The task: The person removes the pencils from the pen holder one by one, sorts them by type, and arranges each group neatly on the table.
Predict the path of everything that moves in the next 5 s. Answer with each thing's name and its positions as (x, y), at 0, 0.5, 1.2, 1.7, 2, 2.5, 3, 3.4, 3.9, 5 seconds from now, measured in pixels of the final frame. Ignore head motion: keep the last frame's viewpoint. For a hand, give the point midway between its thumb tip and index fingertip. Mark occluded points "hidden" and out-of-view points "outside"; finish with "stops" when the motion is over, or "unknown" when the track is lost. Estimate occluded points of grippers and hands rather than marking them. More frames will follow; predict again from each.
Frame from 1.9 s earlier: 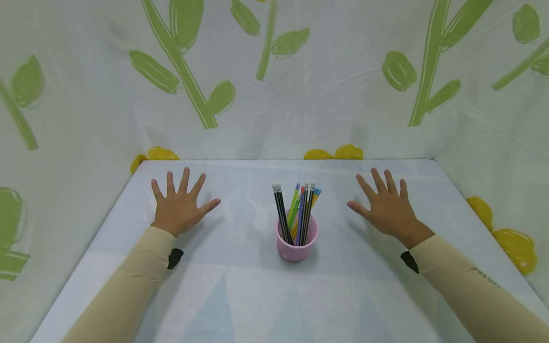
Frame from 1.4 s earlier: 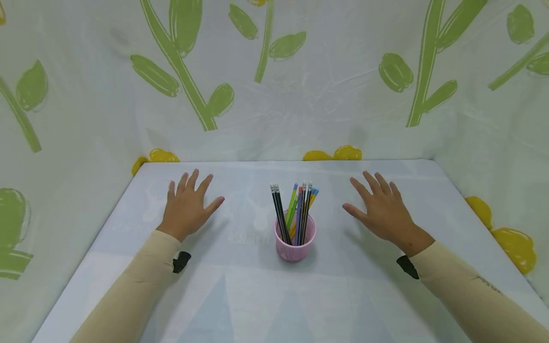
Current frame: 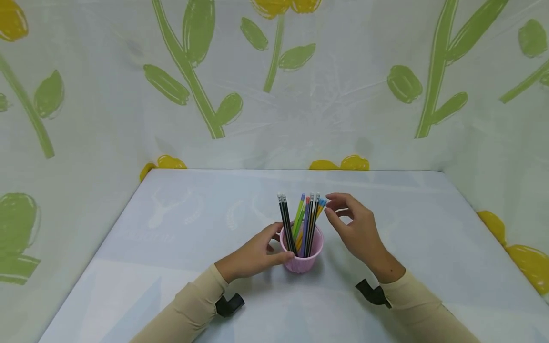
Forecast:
yellow pencil with blue eraser: (310, 227) (310, 227) (312, 229) (312, 229) (317, 224) (337, 216) (346, 215) (351, 217) (339, 228) (327, 241)
right hand: (325, 204) (325, 207) (326, 211) (326, 212) (333, 207) (356, 194) (370, 189) (374, 187) (347, 192) (324, 211)

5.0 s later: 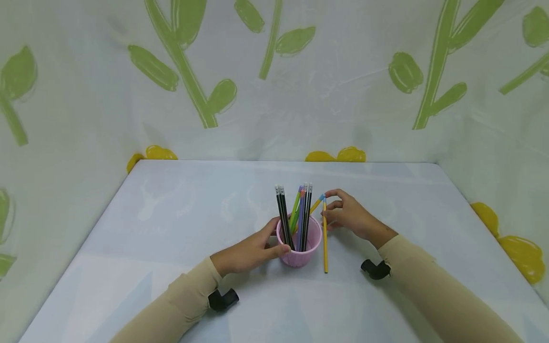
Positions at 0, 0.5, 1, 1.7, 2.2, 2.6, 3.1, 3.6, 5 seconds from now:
yellow pencil with blue eraser: (305, 217) (305, 217) (305, 217) (305, 217) (305, 217) (305, 217) (305, 217) (305, 217) (322, 210)
right hand: (321, 204) (320, 210) (320, 211) (318, 212) (320, 203) (326, 197) (326, 199) (320, 203) (340, 193)

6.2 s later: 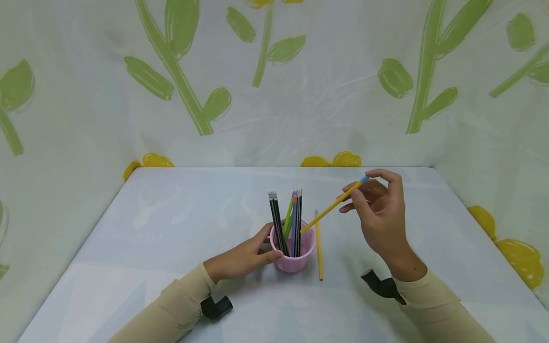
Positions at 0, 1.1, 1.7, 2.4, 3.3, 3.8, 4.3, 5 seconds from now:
yellow pencil with blue eraser: (334, 205) (335, 221) (327, 226) (326, 230) (324, 235) (323, 237) (323, 241) (325, 245)
right hand: (358, 183) (348, 185) (336, 188) (328, 193) (323, 204) (321, 206) (320, 212) (320, 216)

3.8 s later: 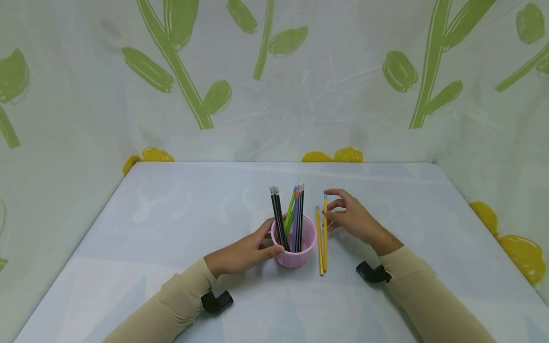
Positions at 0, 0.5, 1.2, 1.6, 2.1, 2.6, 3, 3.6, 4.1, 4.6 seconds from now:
right hand: (323, 202) (322, 207) (321, 212) (321, 212) (317, 212) (316, 213) (316, 207) (313, 198) (304, 202) (296, 205)

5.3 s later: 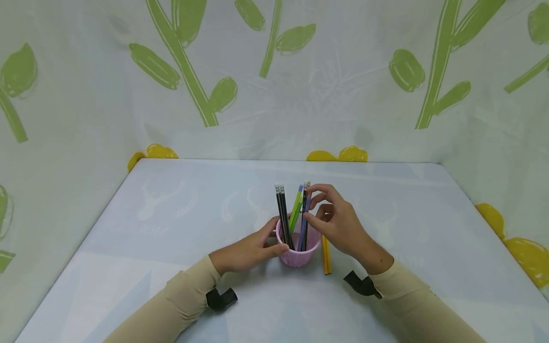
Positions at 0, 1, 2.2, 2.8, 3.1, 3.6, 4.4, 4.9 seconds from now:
purple pencil with red eraser: (304, 222) (312, 218) (336, 201) (337, 210) (334, 213) (333, 217) (333, 225) (331, 230)
right hand: (305, 205) (316, 196) (348, 167) (340, 171) (334, 175) (330, 183) (328, 195) (326, 201)

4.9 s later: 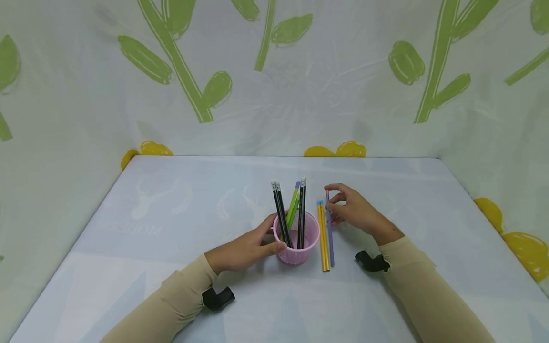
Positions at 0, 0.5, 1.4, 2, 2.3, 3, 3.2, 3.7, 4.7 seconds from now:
right hand: (324, 197) (322, 201) (321, 207) (320, 207) (320, 207) (320, 207) (320, 208) (318, 202) (310, 196)

